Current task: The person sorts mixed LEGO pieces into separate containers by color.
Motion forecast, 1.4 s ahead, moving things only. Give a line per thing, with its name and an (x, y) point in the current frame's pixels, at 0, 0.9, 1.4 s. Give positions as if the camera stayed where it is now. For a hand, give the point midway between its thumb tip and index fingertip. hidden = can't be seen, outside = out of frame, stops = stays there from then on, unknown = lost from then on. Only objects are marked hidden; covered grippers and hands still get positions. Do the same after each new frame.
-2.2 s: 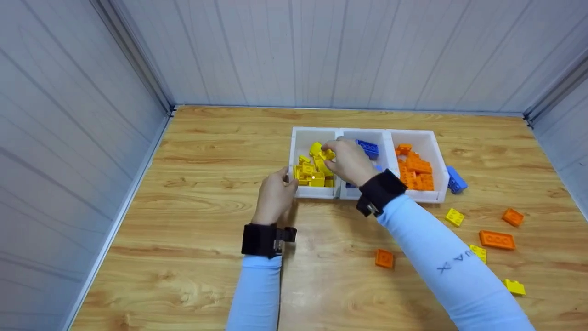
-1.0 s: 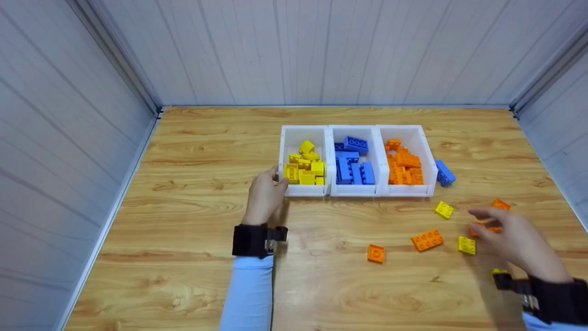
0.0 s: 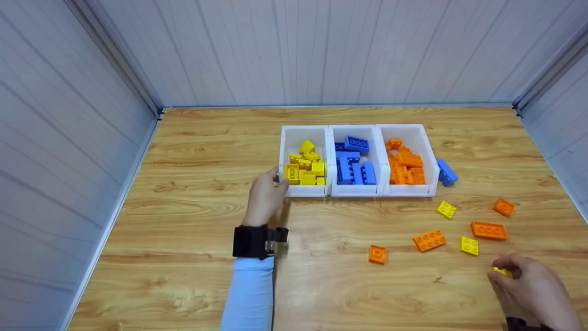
small yellow brick: (503, 271) (438, 199) (339, 158)
right hand: (490, 267) (424, 198) (328, 161)

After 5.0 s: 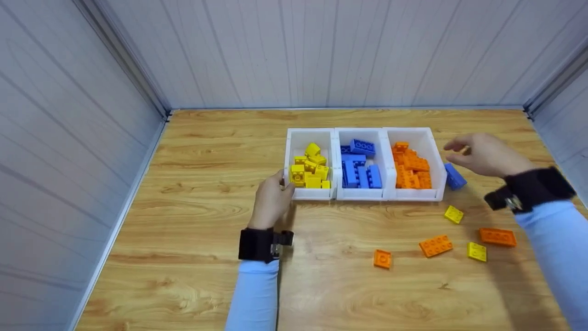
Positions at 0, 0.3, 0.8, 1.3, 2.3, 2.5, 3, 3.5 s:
long orange brick: (497, 237) (497, 237) (496, 235) (496, 239) (496, 233) (492, 201) (422, 137) (399, 146)
right hand: (440, 152) (473, 178) (482, 229) (486, 234) (482, 224) (474, 192) (408, 136) (400, 133)

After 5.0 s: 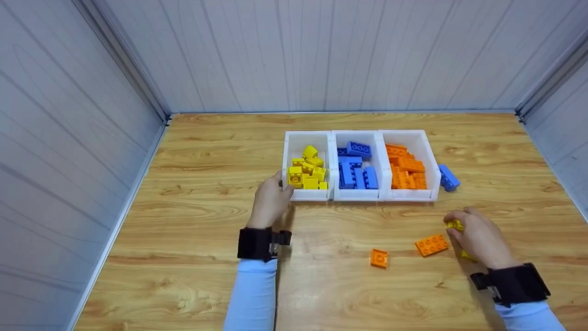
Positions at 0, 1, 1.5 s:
square yellow brick: (455, 224) (378, 188) (313, 163)
right hand: (444, 224) (367, 189) (306, 164)

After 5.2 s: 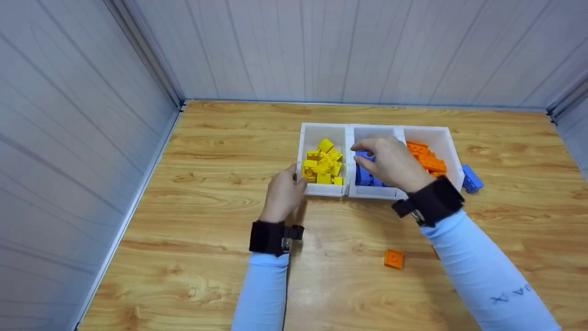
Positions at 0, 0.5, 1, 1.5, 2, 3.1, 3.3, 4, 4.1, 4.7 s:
small square orange brick: (394, 259) (394, 259) (395, 262) (395, 267) (400, 233) hidden hidden hidden hidden hidden
long orange studded brick: hidden (457, 248) (457, 248) (457, 248) (457, 248) (457, 248) (457, 248) (431, 229) (427, 230) (415, 213)
right hand: (349, 154) (374, 230) (383, 262) (383, 265) (389, 230) (438, 206) (436, 226) (420, 228) (413, 228) (405, 212)

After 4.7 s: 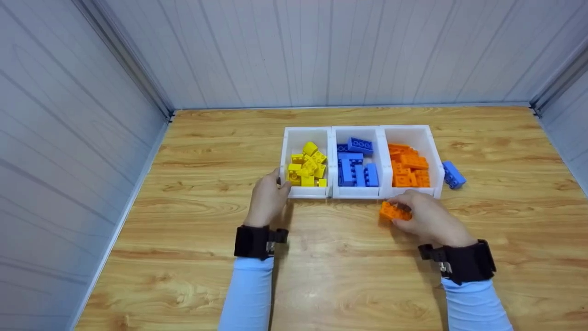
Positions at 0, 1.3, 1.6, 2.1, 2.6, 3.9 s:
long orange studded brick: (395, 211) (414, 169) stops
long blue brick: (453, 175) (452, 171) (453, 174) (461, 178) (459, 163) (363, 176)
right hand: (387, 211) (442, 161) (449, 173) (455, 179) (455, 164) (353, 173)

